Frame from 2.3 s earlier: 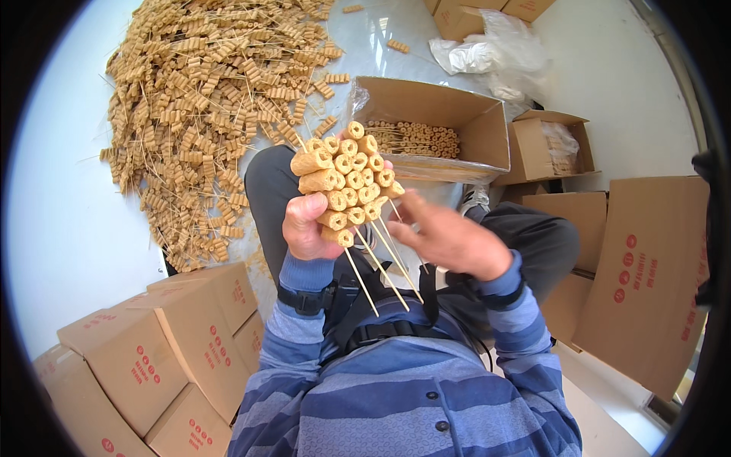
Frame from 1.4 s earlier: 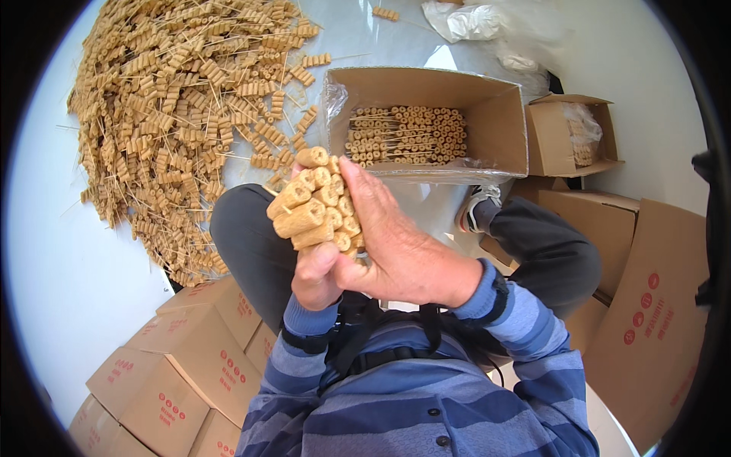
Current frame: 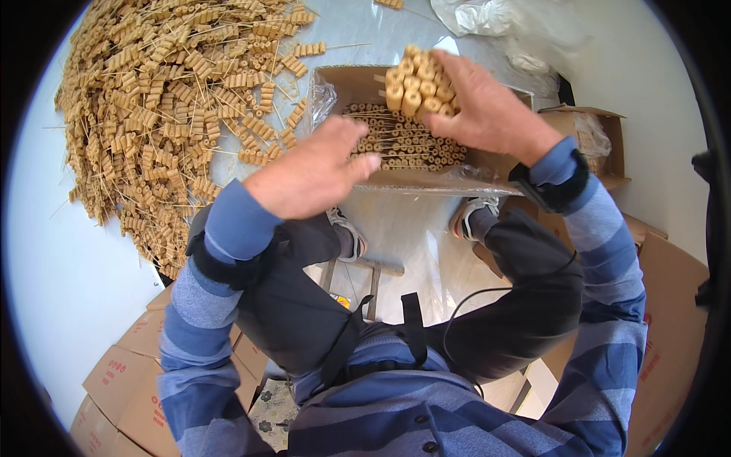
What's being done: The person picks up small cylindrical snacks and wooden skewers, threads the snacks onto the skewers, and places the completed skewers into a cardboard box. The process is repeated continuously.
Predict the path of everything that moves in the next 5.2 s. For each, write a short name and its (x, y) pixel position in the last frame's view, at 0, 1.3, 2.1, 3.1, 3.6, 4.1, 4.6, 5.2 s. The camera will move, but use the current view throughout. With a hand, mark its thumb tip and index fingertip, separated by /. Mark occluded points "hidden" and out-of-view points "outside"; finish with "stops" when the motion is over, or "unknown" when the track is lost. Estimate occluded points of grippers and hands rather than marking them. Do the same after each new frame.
bundle of snack skewers: (419, 87) (359, 120) (325, 127) (322, 129) (319, 129) (318, 131) (319, 136) (332, 124)
open plastic-lined cardboard box: (418, 133) (418, 133) (418, 133) (418, 133) (356, 127) (358, 127) (349, 123) (376, 125)
left hand: (371, 159)/(359, 128) (350, 169)/(350, 157) (336, 162)/(334, 153) (224, 71)/(217, 66) (268, 131)/(262, 125) (273, 131)/(266, 128) (268, 129)/(257, 125) (306, 168)/(312, 148)
right hand: (428, 116)/(435, 52) (369, 123)/(356, 91) (338, 129)/(318, 104) (337, 136)/(315, 106) (330, 136)/(318, 105) (323, 138)/(317, 110) (328, 140)/(319, 119) (359, 123)/(347, 113)

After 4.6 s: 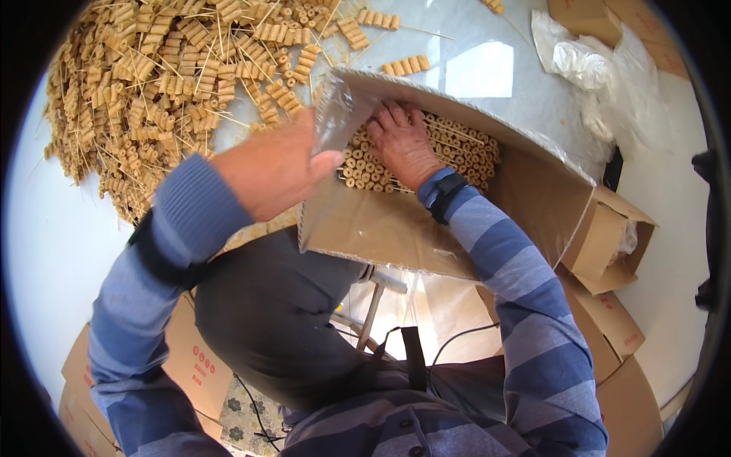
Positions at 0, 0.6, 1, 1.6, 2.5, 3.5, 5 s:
bundle of snack skewers: (368, 137) (382, 126) (371, 128) (363, 133) (359, 134) (375, 129) (380, 154)
open plastic-lined cardboard box: (440, 175) (478, 201) (478, 201) (478, 201) (478, 201) (458, 196) (435, 183)
left hand: (327, 148)/(306, 127) (352, 191)/(361, 158) (343, 147)/(340, 152) (345, 140)/(347, 149) (334, 140)/(338, 150) (330, 126)/(308, 132) (259, 100)/(262, 111)
right hand: (377, 145)/(373, 117) (418, 136)/(408, 119) (407, 138)/(405, 127) (376, 146)/(380, 137) (368, 147)/(376, 144) (399, 116)/(408, 125) (431, 202)/(434, 191)

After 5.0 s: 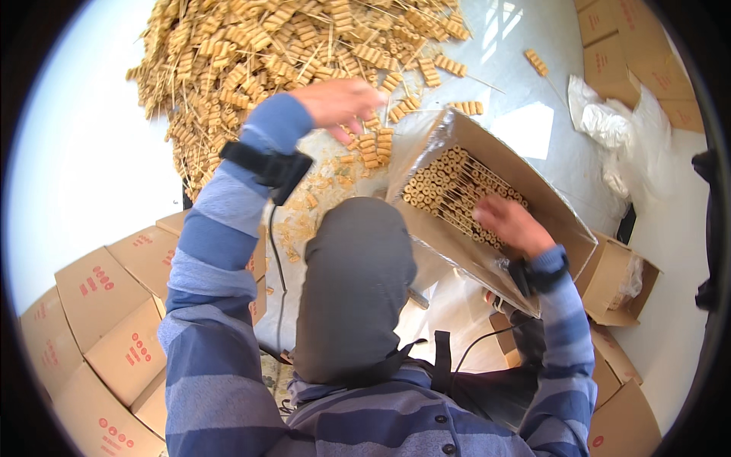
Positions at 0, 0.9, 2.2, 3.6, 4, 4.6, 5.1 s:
bundle of snack skewers: hidden (357, 143) (351, 178) (327, 195) (329, 192) (317, 172) (289, 115)
left hand: (377, 98)/(369, 109) (346, 123)/(337, 131) (310, 169)/(328, 174) (290, 188)/(307, 164) (301, 181)/(315, 168) (296, 187)/(295, 183) (290, 158)/(306, 165)
right hand: (477, 215)/(478, 210) (488, 283)/(478, 257) (488, 284)/(480, 260) (488, 286)/(479, 260) (486, 284)/(479, 259) (485, 283)/(478, 259) (410, 157)/(413, 146)

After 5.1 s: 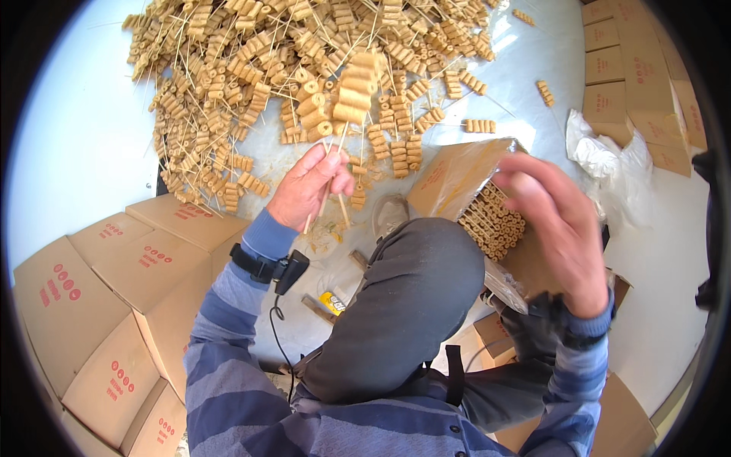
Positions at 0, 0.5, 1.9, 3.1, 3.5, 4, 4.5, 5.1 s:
bundle of snack skewers: (337, 101) (537, 71) (638, 172) (653, 224) (647, 233) (622, 245) (560, 295) (592, 298)
left hand: (338, 152)/(351, 163) (453, 176)/(447, 165) (297, 177)/(295, 157) (326, 165)/(330, 175) (332, 167)/(331, 173) (275, 154)/(278, 160) (470, 397)/(514, 389) (500, 375)/(496, 373)
right hand: (521, 186)/(508, 172) (495, 100)/(470, 103) (611, 191)/(590, 183) (619, 248)/(602, 241) (612, 255)/(596, 246) (579, 287)/(559, 294) (542, 343)/(473, 323) (553, 343)/(531, 339)

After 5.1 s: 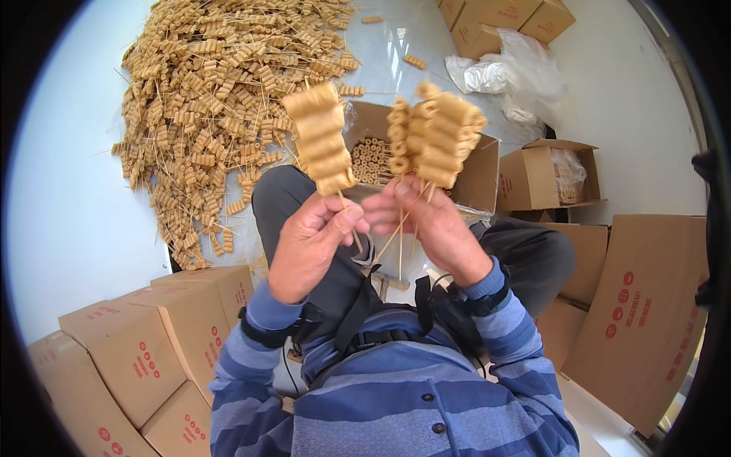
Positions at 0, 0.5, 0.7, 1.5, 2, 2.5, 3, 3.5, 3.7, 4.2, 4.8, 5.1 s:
bundle of snack skewers: (436, 137) (428, 164) (423, 159) (412, 189) (401, 184) (378, 177) (387, 185) (381, 201) (375, 201) (362, 207) stops
left hand: (351, 213)/(353, 216) (391, 214)/(392, 215) (391, 206)/(389, 193) (324, 175)/(360, 155) (351, 181)/(367, 153) (318, 184)/(336, 149) (327, 196)/(356, 147) (326, 209)/(365, 173) (316, 212)/(362, 179) (316, 227)/(354, 170) (309, 215)/(349, 171) (307, 221)/(354, 167)
right hand: (406, 180)/(387, 189) (402, 206)/(384, 214) (407, 205)/(390, 214) (417, 231)/(402, 253) (396, 231)/(383, 252) (414, 204)/(403, 222) (421, 213)/(403, 242) (406, 237)/(397, 273) (394, 237)/(382, 269) (411, 217)/(421, 214) (405, 237)/(386, 257) (403, 238)/(382, 266)

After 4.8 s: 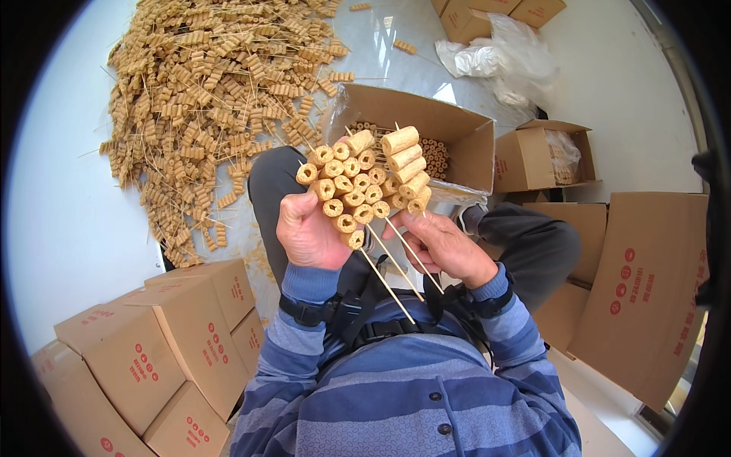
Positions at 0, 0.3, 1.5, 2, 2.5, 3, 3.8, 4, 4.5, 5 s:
bundle of snack skewers: (361, 183) (359, 188) (354, 195) (352, 192) (360, 184) (416, 129) (430, 168) (427, 176) (423, 187) (425, 157)
left hand: (306, 194)/(345, 148) (303, 200)/(351, 144) (294, 188)/(350, 157) (303, 179)/(359, 154) (341, 191)/(363, 159) (414, 141)/(397, 112) (426, 184)/(439, 161) (427, 194)/(439, 167) (418, 190)/(436, 179) (398, 101)/(397, 79)
right hand: (406, 215)/(387, 238) (404, 216)/(383, 247) (392, 220)/(384, 240) (401, 215)/(395, 214) (358, 233)/(382, 165) (400, 218)/(434, 147) (450, 209)/(449, 184) (446, 204)/(444, 181) (436, 209)/(435, 188) (429, 203)/(425, 189)

